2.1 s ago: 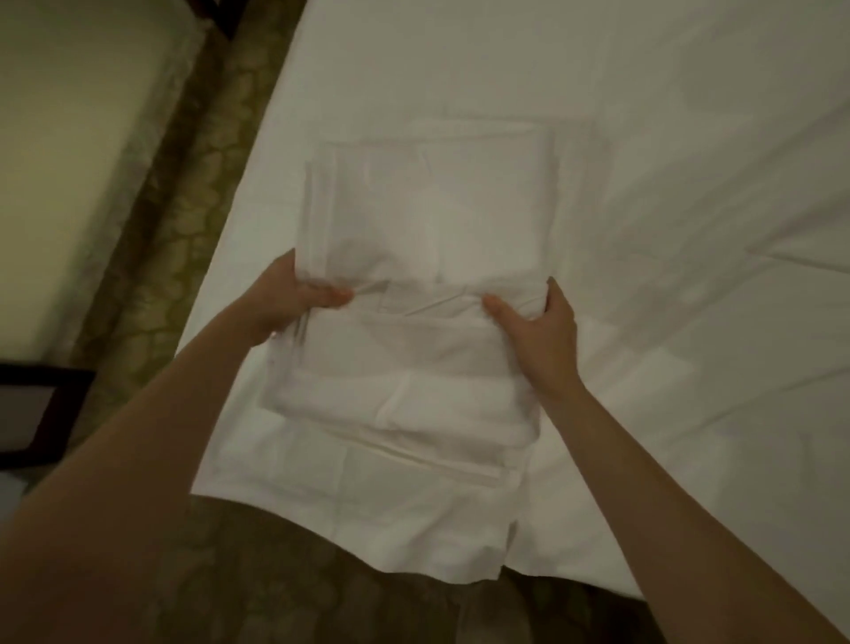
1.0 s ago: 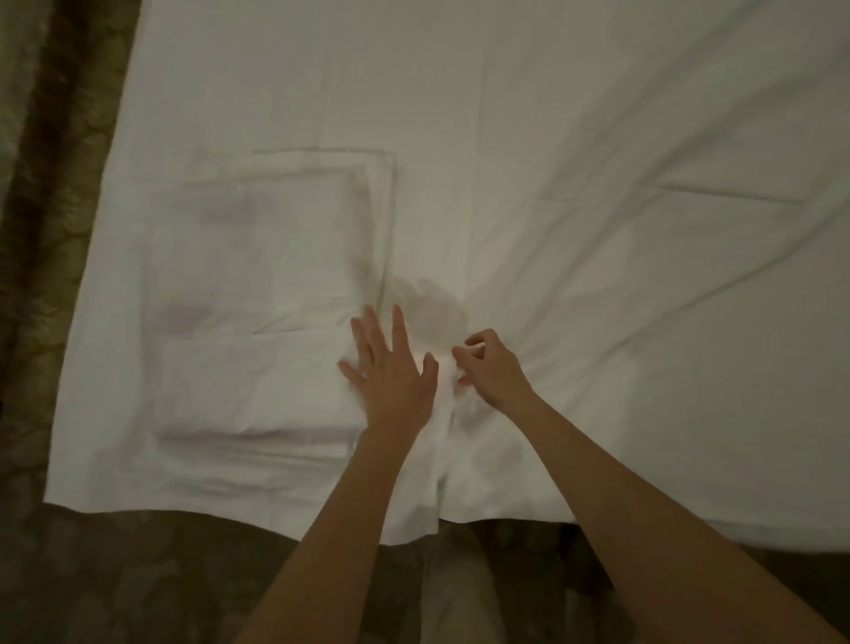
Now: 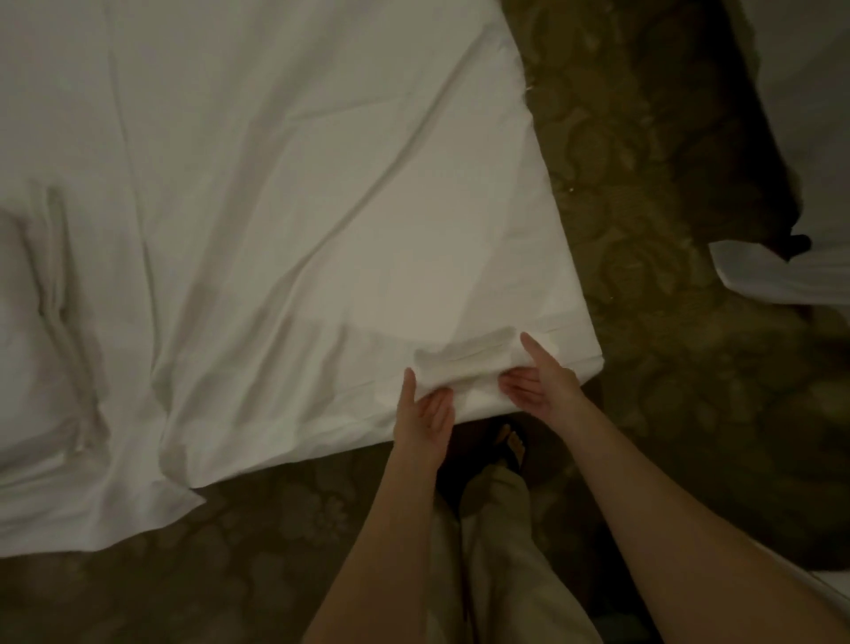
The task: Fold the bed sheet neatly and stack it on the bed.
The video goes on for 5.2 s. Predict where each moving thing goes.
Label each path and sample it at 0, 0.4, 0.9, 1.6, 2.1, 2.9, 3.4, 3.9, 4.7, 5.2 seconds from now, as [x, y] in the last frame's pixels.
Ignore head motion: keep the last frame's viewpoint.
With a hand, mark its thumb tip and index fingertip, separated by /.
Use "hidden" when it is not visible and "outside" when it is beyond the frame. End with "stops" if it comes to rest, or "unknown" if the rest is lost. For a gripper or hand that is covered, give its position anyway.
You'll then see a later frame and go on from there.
large white bed sheet: [345, 212] [350, 196] [365, 208] [354, 191] [331, 175] [366, 167] [336, 177] [328, 172] [340, 189] [326, 217]
left hand: [413, 368]/[439, 388] [433, 340]/[431, 352] [477, 405]/[472, 409] [549, 386]/[543, 386] [571, 258]/[563, 258] [593, 306]/[581, 301] [429, 315]/[425, 321] [384, 238]/[365, 225] [201, 336]/[199, 337] [172, 395]/[184, 373]
right hand: [515, 336]/[505, 372] [529, 316]/[528, 339] [601, 357]/[581, 361] [661, 343]/[611, 344] [562, 301]/[553, 294] [661, 286]/[604, 307] [596, 226]/[581, 225] [357, 293]/[365, 285] [221, 332]/[223, 332] [180, 368]/[172, 390]

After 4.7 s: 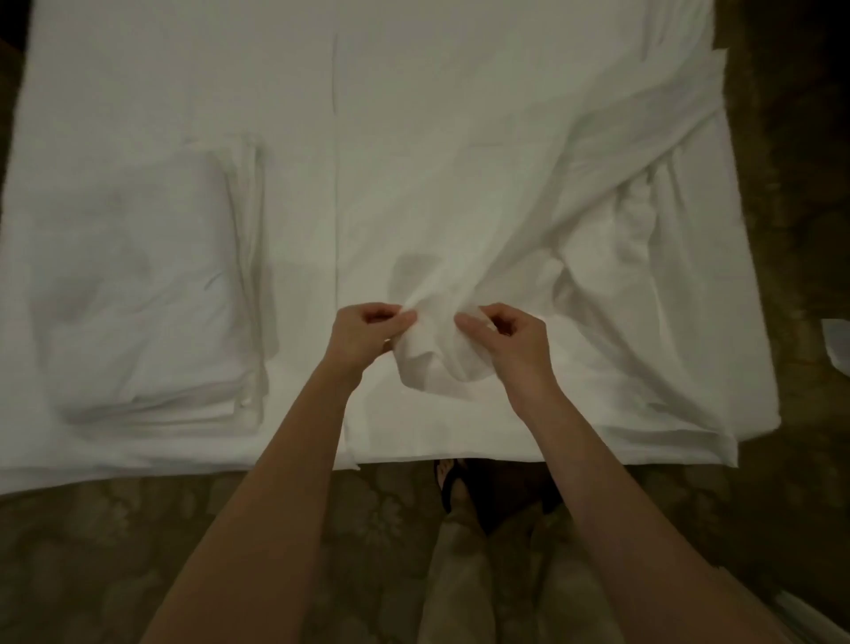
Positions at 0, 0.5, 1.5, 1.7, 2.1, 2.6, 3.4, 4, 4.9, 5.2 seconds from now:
large white bed sheet: [531, 199] [524, 223] [529, 241] [527, 238] [508, 242] [506, 256] [517, 267] [502, 268] [511, 261] [516, 258]
left hand: [416, 317]/[411, 317] [388, 368]/[384, 349] [366, 321]/[373, 340] [344, 313]/[349, 332] [311, 370]/[315, 382] [298, 414]/[306, 425] [345, 451]/[349, 457] [504, 435]/[503, 440] [530, 432]/[530, 432] [559, 439]/[556, 441]
right hand: [457, 318]/[461, 318] [385, 344]/[391, 364] [454, 362]/[422, 363] [450, 343]/[445, 365] [486, 404]/[491, 409] [500, 413]/[506, 407] [574, 422]/[575, 418] [651, 408]/[603, 403] [731, 405]/[725, 406] [771, 430]/[733, 419]

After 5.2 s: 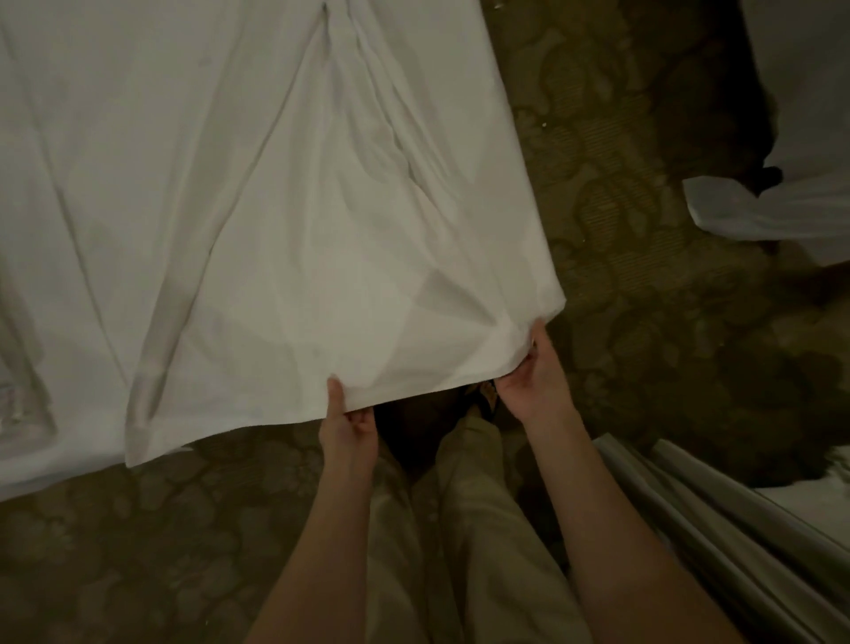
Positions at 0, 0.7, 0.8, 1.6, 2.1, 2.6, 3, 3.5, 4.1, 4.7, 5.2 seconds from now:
large white bed sheet: [286, 193] [300, 199] [304, 203] [371, 195] [359, 152] outside stops
left hand: [343, 373]/[354, 374] [270, 382]/[282, 380] [251, 387]/[264, 385] [139, 417]/[152, 424] [192, 450]/[201, 461] outside unknown
right hand: [531, 315]/[508, 312] [534, 310]/[531, 317] [515, 309]/[518, 312] [410, 364]/[421, 361] [305, 416]/[325, 422] outside unknown

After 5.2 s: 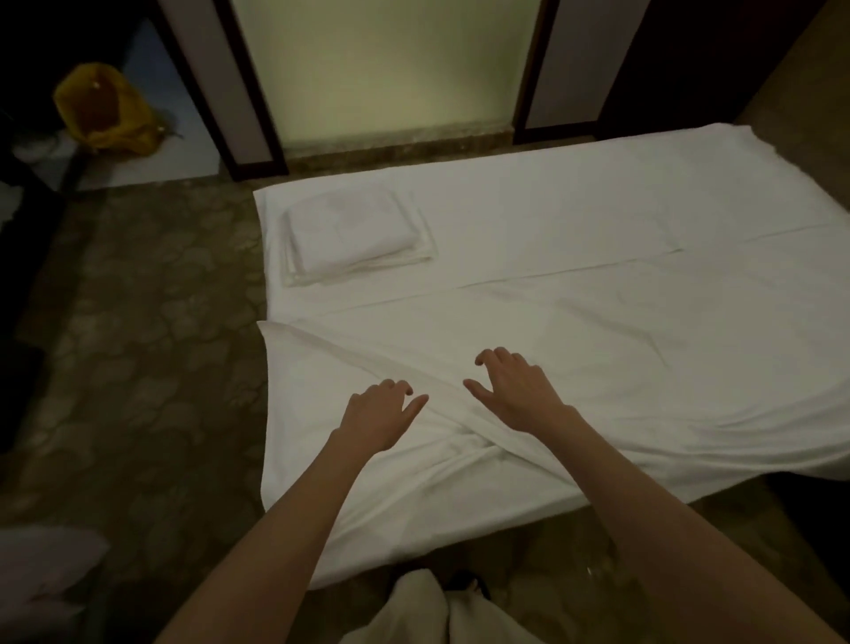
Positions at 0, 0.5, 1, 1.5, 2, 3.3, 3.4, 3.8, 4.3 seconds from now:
large white bed sheet: [598, 365] [598, 365] [494, 375] [501, 372] [492, 365] [480, 377] [480, 379] [490, 386] [489, 393]
left hand: [424, 393]/[408, 391] [452, 381]/[446, 369] [457, 383]/[451, 385] [462, 296]/[458, 301] [441, 278]/[437, 282] [454, 457]/[452, 452] [464, 465]/[460, 461] [479, 483]/[472, 484] [454, 492]/[463, 508]
right hand: [465, 376]/[478, 357] [474, 395]/[481, 388] [480, 402]/[479, 404] [487, 290]/[490, 295] [473, 273]/[478, 277] [501, 451]/[502, 445] [503, 458]/[503, 454] [517, 473]/[522, 471] [535, 462]/[527, 480]

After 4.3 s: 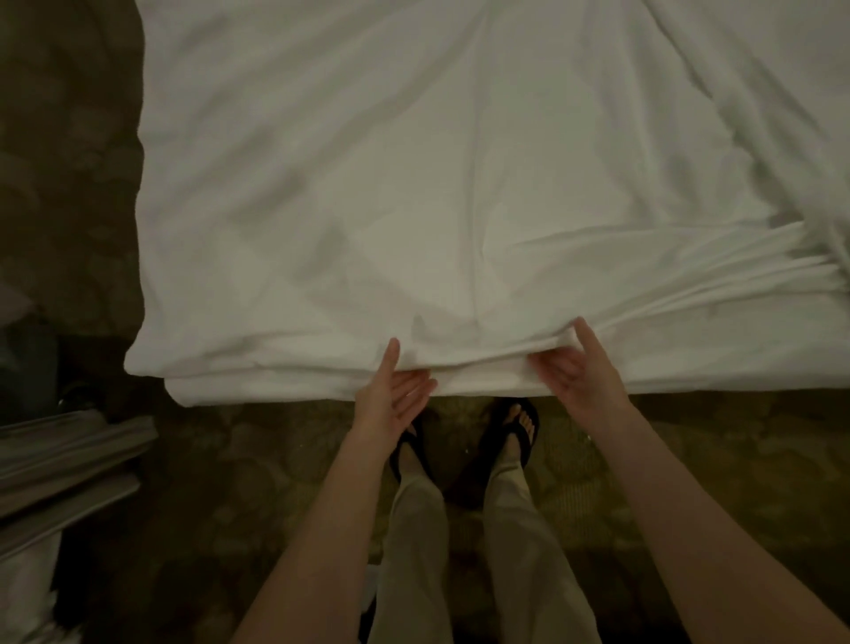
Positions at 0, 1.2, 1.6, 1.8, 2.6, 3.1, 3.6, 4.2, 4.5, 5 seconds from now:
large white bed sheet: [518, 179] [464, 183] [426, 193] [408, 197] [479, 177] [633, 167] [770, 135] [770, 135] outside outside
left hand: [404, 338]/[420, 362] [283, 331]/[289, 342] [227, 337]/[232, 344] [176, 315]/[189, 335] [302, 335]/[304, 338] [582, 329]/[561, 338] [708, 295]/[709, 323] [822, 90]/[777, 138] [810, 103]/[818, 122] outside
right hand: [565, 320]/[541, 343] [563, 359]/[559, 365] [478, 348]/[485, 350] [447, 333]/[457, 333] [556, 319]/[566, 332] [670, 327]/[663, 333] [751, 266]/[736, 299] outside/[791, 197] outside/[826, 190] outside/[838, 163]

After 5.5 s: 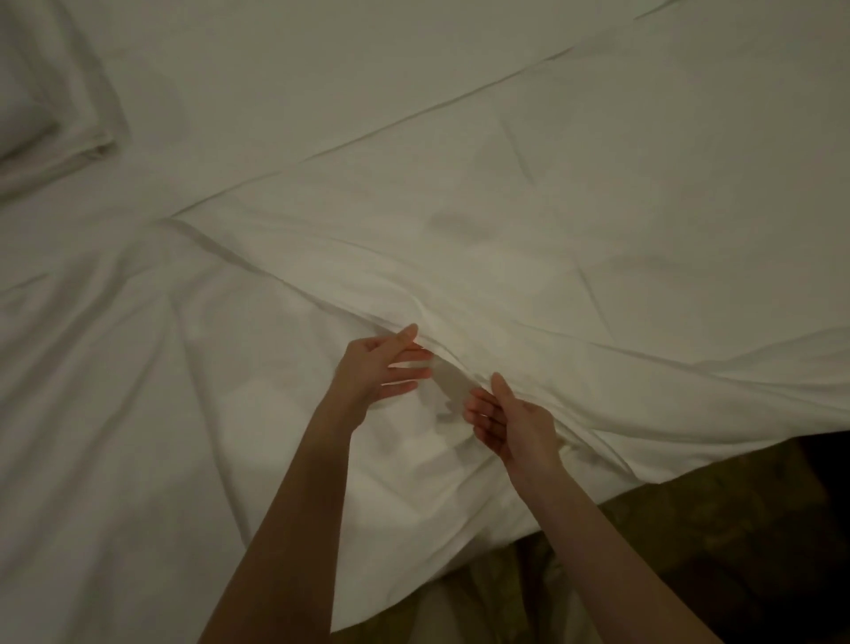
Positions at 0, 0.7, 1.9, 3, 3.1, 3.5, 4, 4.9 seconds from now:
large white bed sheet: [491, 312] [489, 327] [469, 227] [471, 247] [475, 258] [485, 297] [518, 318] [529, 342]
left hand: [418, 326]/[427, 350] [407, 331]/[422, 347] [376, 110]/[396, 119] [406, 173]/[384, 150] [421, 235]/[406, 205] [418, 386]/[399, 358] [460, 474]/[423, 440] [523, 510]/[514, 505]
right hand: [488, 375]/[468, 394] [538, 395]/[530, 398] outside/[542, 24] [456, 149]/[459, 112] [451, 207]/[449, 172] [529, 349]/[524, 306] [610, 459]/[592, 418] [671, 487]/[658, 483]

